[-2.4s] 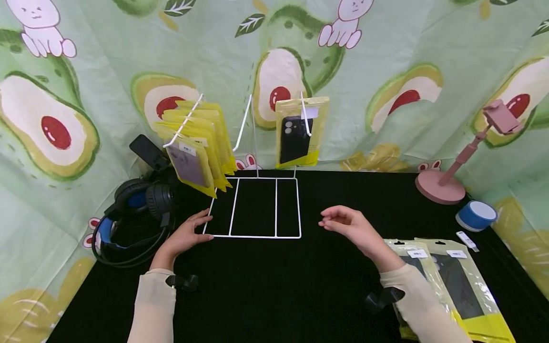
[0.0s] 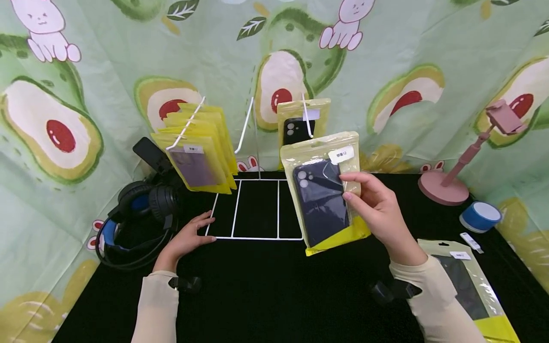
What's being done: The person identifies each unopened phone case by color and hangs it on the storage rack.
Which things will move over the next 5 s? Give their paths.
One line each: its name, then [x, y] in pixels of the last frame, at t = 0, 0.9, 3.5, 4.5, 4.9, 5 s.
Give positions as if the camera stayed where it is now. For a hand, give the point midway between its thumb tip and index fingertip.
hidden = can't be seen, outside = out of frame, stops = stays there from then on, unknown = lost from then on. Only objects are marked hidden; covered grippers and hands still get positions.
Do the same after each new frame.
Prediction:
dark phone case in yellow packaging: [326, 193] [308, 152] [304, 133] stops
dark phone case in yellow packaging: [468, 289] [468, 289] [458, 289] [329, 191] [317, 181] [315, 179]
right hand: [343, 186] [319, 146] [459, 259] [349, 177] [332, 164] [330, 162]

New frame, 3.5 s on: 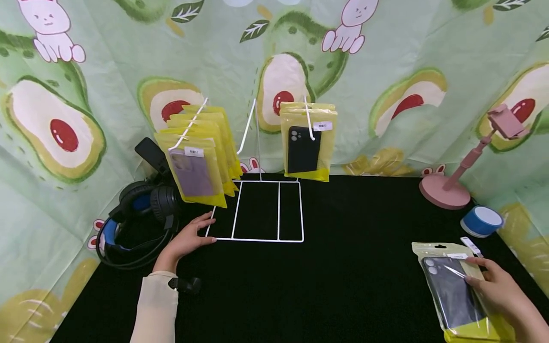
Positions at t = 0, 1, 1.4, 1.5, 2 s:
dark phone case in yellow packaging: [459, 293] [333, 192] [320, 183] [318, 180] hidden
right hand: [460, 263] [350, 179] [333, 166] [331, 164] unknown

